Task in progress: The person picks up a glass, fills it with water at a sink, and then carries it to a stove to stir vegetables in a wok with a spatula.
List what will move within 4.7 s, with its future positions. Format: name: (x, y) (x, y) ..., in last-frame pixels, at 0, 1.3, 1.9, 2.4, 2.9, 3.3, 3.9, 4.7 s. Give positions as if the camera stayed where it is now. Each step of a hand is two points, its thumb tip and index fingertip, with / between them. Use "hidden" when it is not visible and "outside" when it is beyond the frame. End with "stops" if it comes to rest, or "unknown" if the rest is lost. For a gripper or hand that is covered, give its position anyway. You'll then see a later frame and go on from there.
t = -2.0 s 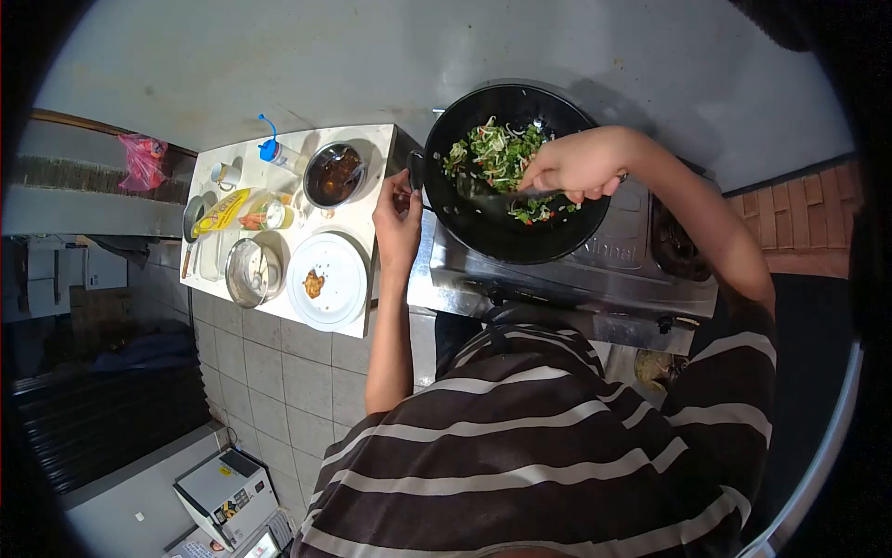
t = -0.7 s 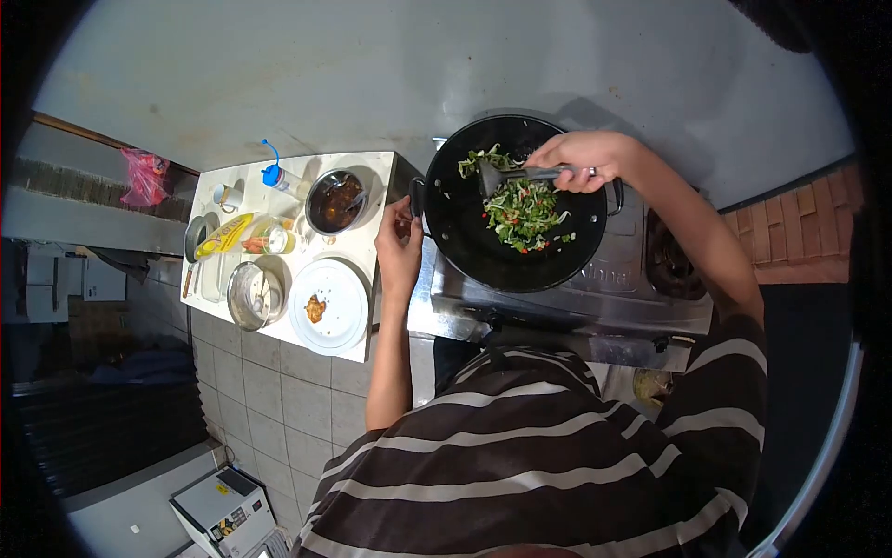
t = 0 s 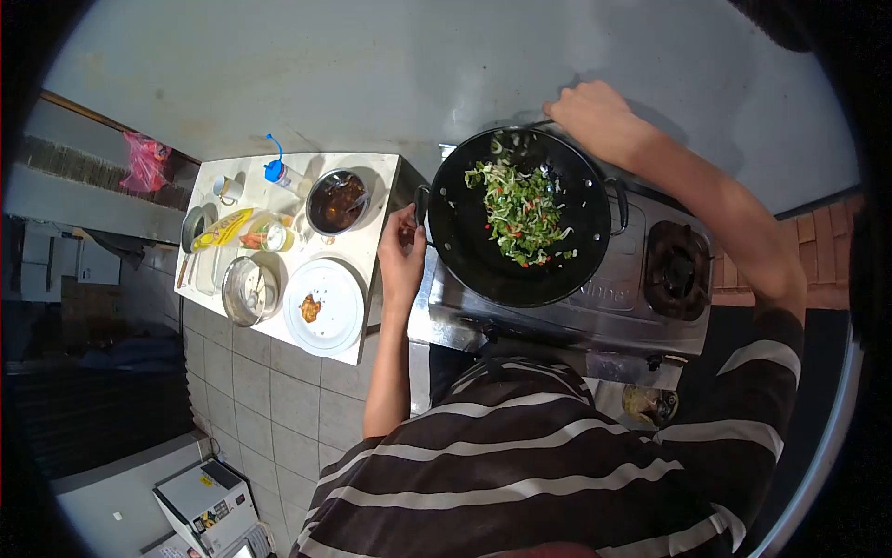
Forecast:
metal slotted spatula: (527, 130) (503, 191) (538, 200) (532, 267) (528, 267) (503, 288) (538, 265) (528, 282)
chopped green vegetables: (521, 212) (517, 225) (510, 228) (490, 236) (496, 226) (503, 212) (510, 210) (511, 214)
right hand: (576, 125)/(563, 115) (539, 187)/(547, 183) (566, 209)/(570, 204) (562, 326)/(551, 283) (544, 326)/(542, 287) (520, 339)/(521, 308) (550, 308)/(551, 287) (542, 326)/(542, 307)

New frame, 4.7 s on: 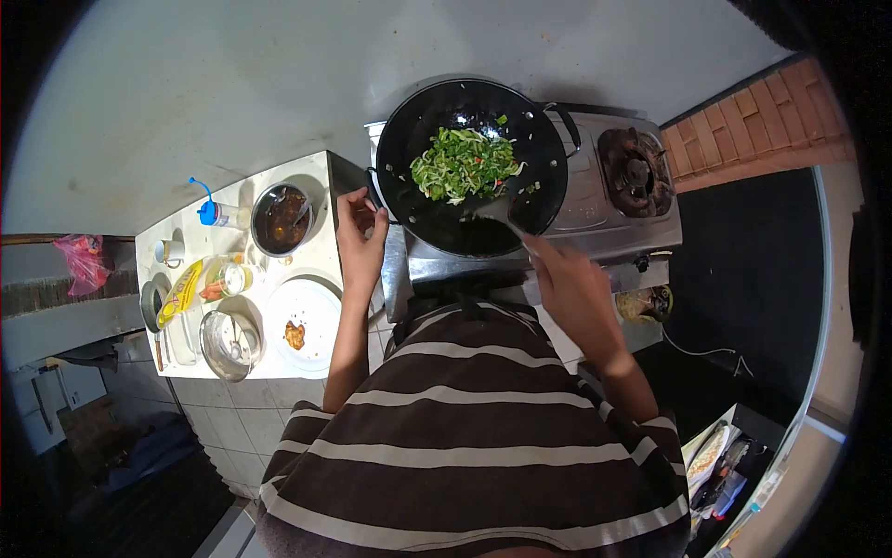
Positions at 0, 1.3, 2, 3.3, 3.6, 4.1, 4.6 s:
metal slotted spatula: (511, 226) (543, 109) (498, 127) (493, 183) (481, 179) (517, 129) (471, 114)
chopped green vegetables: (466, 165) (466, 165) (466, 164) (447, 166) (458, 164) (465, 161) (461, 174)
right hand: (541, 263)/(533, 245) (579, 130)/(573, 117) (513, 124)/(518, 131) (504, 209)/(501, 201) (503, 184)/(495, 187) (535, 128)/(531, 134) (496, 114)/(489, 120)

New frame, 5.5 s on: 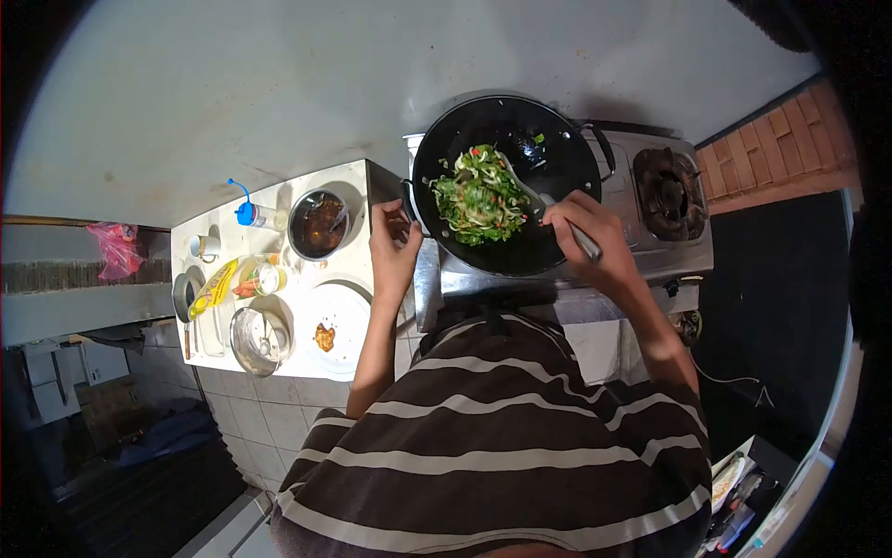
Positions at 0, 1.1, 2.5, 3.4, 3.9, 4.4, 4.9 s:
metal slotted spatula: (535, 204) (532, 167) (510, 200) (526, 224) (489, 185) stops
chopped green vegetables: (479, 197) (491, 193) (491, 184) (494, 186) (482, 178) stops
right hand: (559, 221)/(555, 219) (557, 163)/(557, 169) (537, 231)/(537, 228) (545, 246)/(544, 244) (513, 191)/(513, 197) (529, 187)/(518, 193) (532, 188)/(522, 194)

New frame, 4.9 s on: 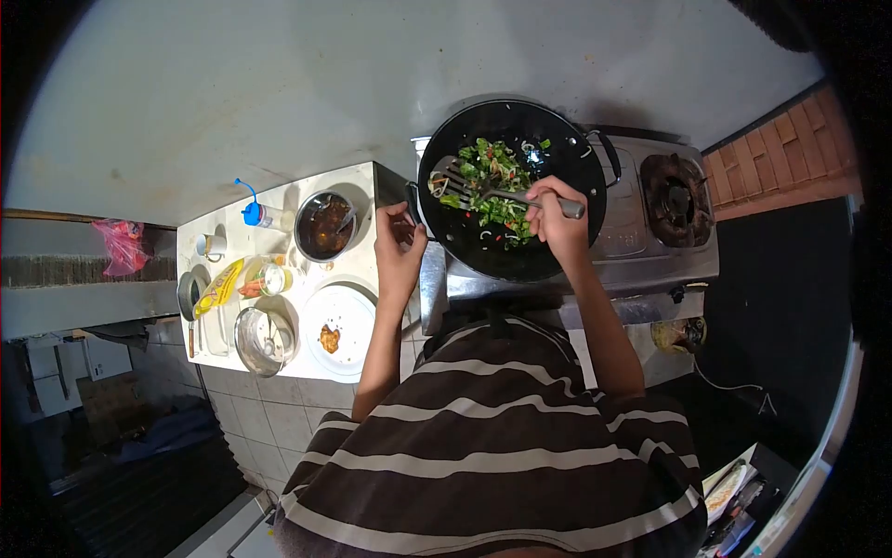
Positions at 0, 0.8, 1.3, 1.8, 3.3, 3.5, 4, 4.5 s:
metal slotted spatula: (499, 193) (529, 230) (579, 210) (540, 160) (537, 205) (558, 188) (587, 160) (537, 176)
chopped green vegetables: (492, 188) (499, 190) (508, 191) (493, 189) (497, 214) (504, 203) (507, 202) (484, 190)
right hand: (540, 193)/(529, 199) (568, 233)/(561, 243) (621, 203)/(612, 208) (564, 153)/(558, 152) (569, 214)/(563, 211) (582, 192)/(581, 192) (601, 142)/(608, 137) (564, 184)/(559, 178)

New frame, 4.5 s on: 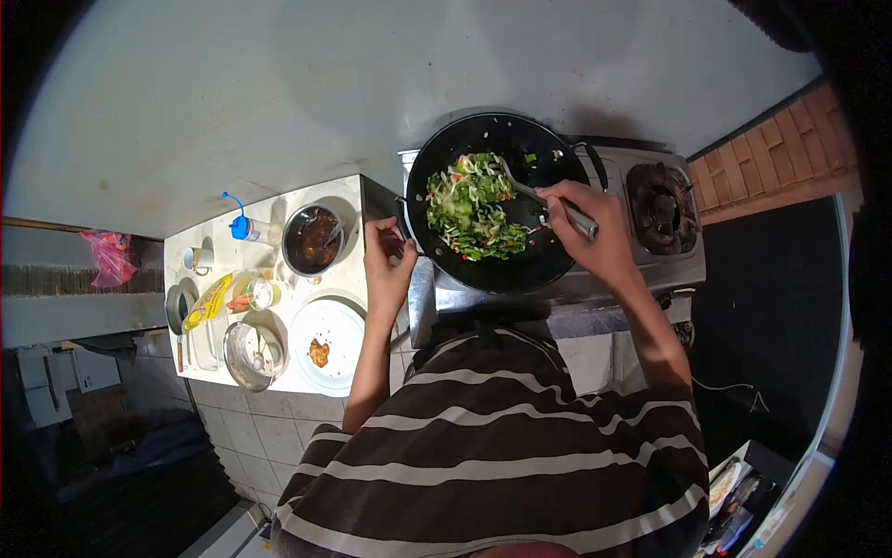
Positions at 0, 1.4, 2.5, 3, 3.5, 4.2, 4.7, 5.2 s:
metal slotted spatula: (527, 193) (518, 189) (512, 165) (500, 194) (529, 186) (576, 156) (580, 194) (527, 214)
chopped green vegetables: (474, 206) (483, 215) (491, 217) (486, 225) (492, 220) (492, 222) (492, 222) (475, 218)
right hand: (553, 200)/(548, 194) (552, 195)/(544, 196) (546, 185)/(537, 169) (531, 217)/(521, 208) (559, 197)/(551, 195) (599, 193)/(595, 183) (605, 197)/(601, 200) (557, 206)/(549, 219)

